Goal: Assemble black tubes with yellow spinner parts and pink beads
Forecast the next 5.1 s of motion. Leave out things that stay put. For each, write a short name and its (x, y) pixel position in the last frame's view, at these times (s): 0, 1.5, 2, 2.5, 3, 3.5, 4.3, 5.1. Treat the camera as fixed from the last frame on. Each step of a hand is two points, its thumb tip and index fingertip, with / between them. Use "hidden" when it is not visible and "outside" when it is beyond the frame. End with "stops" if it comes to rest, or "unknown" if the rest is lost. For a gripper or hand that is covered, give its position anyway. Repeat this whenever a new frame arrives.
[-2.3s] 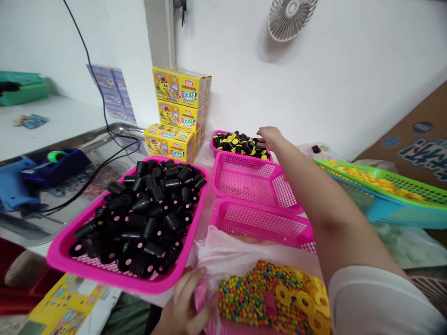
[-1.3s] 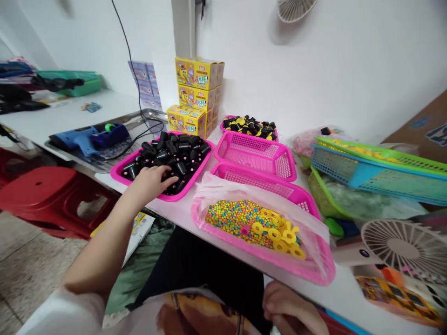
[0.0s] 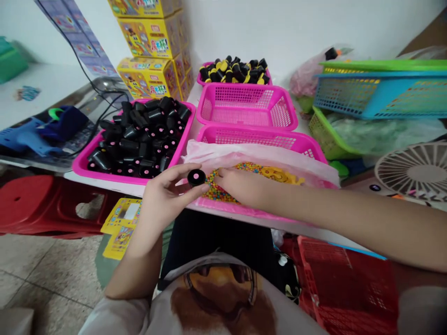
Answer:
black tube with pink center: (196, 177) (216, 181) (218, 180) (215, 180) (216, 178) (223, 186) (225, 199) (244, 225)
small pink scoop: hidden (220, 171) (213, 170) (214, 174) (234, 172) hidden hidden hidden
yellow spinner cap: hidden hidden hidden hidden hidden (255, 172) (227, 194) (245, 224)
left hand: (208, 187)/(200, 168) (226, 191)/(221, 173) (227, 189)/(217, 180) (223, 184)/(215, 177) (224, 187)/(216, 172) (236, 193)/(226, 179) (226, 191)/(216, 156) (250, 238)/(250, 201)

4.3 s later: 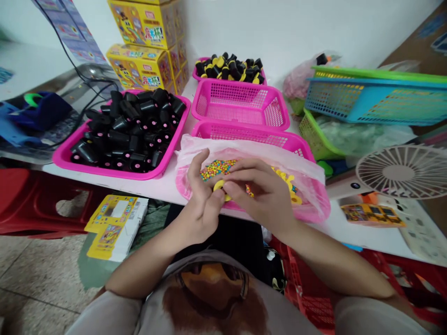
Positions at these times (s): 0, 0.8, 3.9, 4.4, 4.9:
black tube with pink center: (219, 194) (239, 218) hidden hidden hidden
yellow spinner cap: (221, 189) (239, 217) hidden hidden hidden
left hand: (221, 186)/(212, 151) (244, 230)/(244, 196) (148, 160)/(153, 152) (142, 149)/(142, 142) (177, 175)/(182, 166)
right hand: (224, 189)/(222, 181) (249, 230)/(244, 195) (328, 206)/(321, 206) (326, 202)/(325, 201) unknown

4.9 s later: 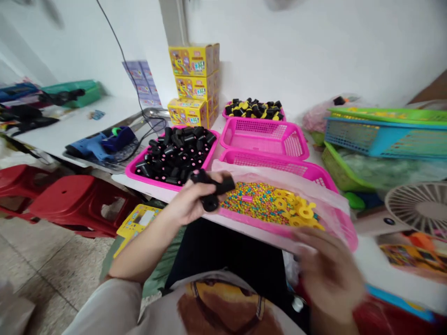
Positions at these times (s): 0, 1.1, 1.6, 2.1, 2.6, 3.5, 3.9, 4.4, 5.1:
small pink scoop: (247, 198) (247, 198) (247, 198) (247, 198) hidden hidden hidden (253, 177) (258, 177)
black tube with pink center: (223, 184) (293, 230) (265, 244) (247, 256) (235, 195) (236, 196) (238, 194) (250, 187) (244, 188)
black tube with pink center: (201, 178) (271, 230) (254, 223) (239, 236) (224, 185) (225, 187) (227, 185) (238, 179) (232, 179)
black tube with pink center: (210, 202) (253, 237) (243, 247) (227, 252) (223, 196) (225, 199) (225, 197) (238, 188) (231, 189)
left hand: (215, 187)/(217, 182) (254, 233)/(273, 199) (260, 260)/(259, 193) (253, 283)/(250, 226) (234, 201)/(231, 166) (236, 203)/(234, 172) (241, 201)/(238, 171) (252, 195)/(249, 160) (244, 194)/(243, 164)

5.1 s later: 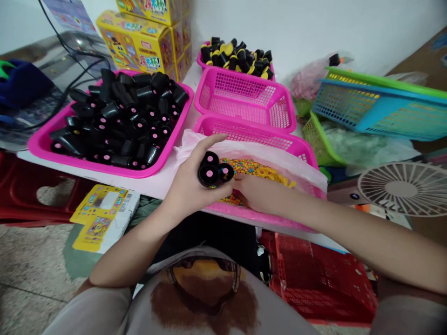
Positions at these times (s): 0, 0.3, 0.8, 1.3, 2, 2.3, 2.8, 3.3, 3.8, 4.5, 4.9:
small pink scoop: (244, 158) (246, 157) (248, 157) hidden hidden hidden (240, 173) (221, 166) (232, 172) (245, 181) (245, 181)
black tube with pink center: (226, 172) (224, 173) (229, 178) (230, 178) (229, 179) (230, 188) (228, 176) (230, 173) (227, 172) (224, 171) (235, 185)
black tube with pink center: (210, 161) (209, 161) (215, 165) (217, 165) (215, 166) (216, 172) (213, 164) hidden hidden (207, 160) (216, 171)
black tube with pink center: (209, 175) (208, 176) (214, 178) (217, 177) (215, 180) (212, 191) (212, 178) (216, 173) (213, 172) (208, 175) (216, 189)
left hand: (226, 181)/(225, 139) (225, 181)/(224, 139) (227, 187)/(228, 144) (227, 188)/(226, 138) (227, 190)/(226, 137) (228, 196)/(231, 141) (228, 187)/(231, 151) (230, 182)/(232, 163) (230, 182)/(231, 165) (227, 182)/(215, 133) (240, 198)/(230, 141)
right hand: (240, 195)/(228, 196) (233, 193)/(219, 196) (246, 163)/(229, 158) (229, 157)/(215, 158) (246, 195)/(236, 196) (231, 193)/(223, 200) (238, 181)/(230, 172) (235, 161)/(207, 167) (234, 165)/(208, 184) unknown

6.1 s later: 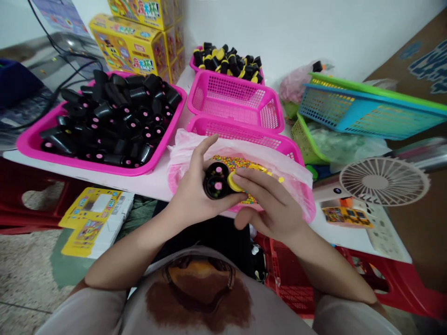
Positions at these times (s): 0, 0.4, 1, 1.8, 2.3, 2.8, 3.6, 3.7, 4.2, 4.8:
black tube with pink center: (233, 185) (233, 186) (236, 188) (245, 193) (241, 186) (240, 183) (245, 190) (246, 190) (258, 159) (256, 114)
black tube with pink center: (219, 171) (218, 172) (221, 175) (224, 179) (224, 177) (221, 170) (228, 177) (230, 178) (224, 164) (229, 169)
black tube with pink center: (216, 186) (213, 188) (217, 189) (218, 198) (215, 193) (219, 184) (219, 186) (223, 186) (213, 177) (212, 177)
yellow spinner cap: (235, 181) (235, 183) (238, 187) (246, 189) (246, 184) (246, 182) (245, 178) (247, 177) (256, 147) (253, 118)
left hand: (246, 198)/(223, 138) (247, 202)/(225, 139) (244, 203)/(229, 142) (251, 206)/(238, 142) (244, 200)/(236, 144) (244, 189)/(223, 144) (251, 193)/(242, 177) (249, 192)/(242, 178) (242, 180)/(233, 150) (241, 182)/(234, 167)
right hand: (233, 206)/(229, 177) (236, 202)/(238, 178) (231, 205)/(228, 178) (252, 195)/(240, 179) (246, 184)/(233, 172) (242, 190)/(231, 169) (238, 198)/(245, 172) (241, 197)/(248, 174) (251, 167)/(259, 144) (254, 168)/(253, 166)

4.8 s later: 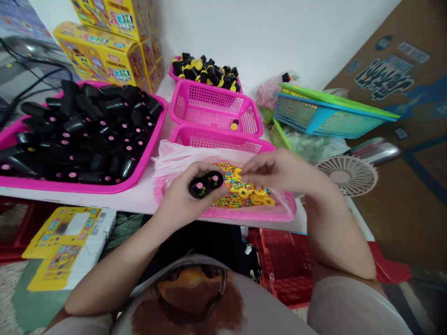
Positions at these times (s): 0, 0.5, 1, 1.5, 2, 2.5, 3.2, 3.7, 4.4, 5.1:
black tube with pink center: (214, 179) (221, 186) (227, 199) (229, 203) (226, 204) (218, 200) (224, 203) (226, 207) (233, 213) (237, 120)
black tube with pink center: (198, 188) (200, 194) (212, 207) (220, 215) (208, 211) (200, 204) (204, 207) (209, 209) (202, 205) (198, 191)
yellow spinner cap: (238, 173) (255, 180) (237, 197) (236, 201) (229, 201) (223, 195) (229, 199) (225, 202) (232, 205) (232, 126)
left hand: (227, 190)/(219, 176) (230, 198)/(222, 169) (244, 212)/(229, 169) (242, 216)/(229, 176) (241, 217)/(220, 170) (235, 205)/(211, 171) (241, 215)/(214, 165) (241, 218)/(219, 167) (239, 226)/(222, 162) (224, 199)/(206, 196)
right hand: (238, 174)/(237, 171) (248, 184)/(244, 184) (237, 187)/(230, 188) (232, 198)/(232, 194) (229, 230)/(225, 198) (219, 214)/(223, 191) (237, 203)/(229, 201) (221, 222)/(219, 200) (218, 227)/(226, 201) (240, 129)/(247, 97)

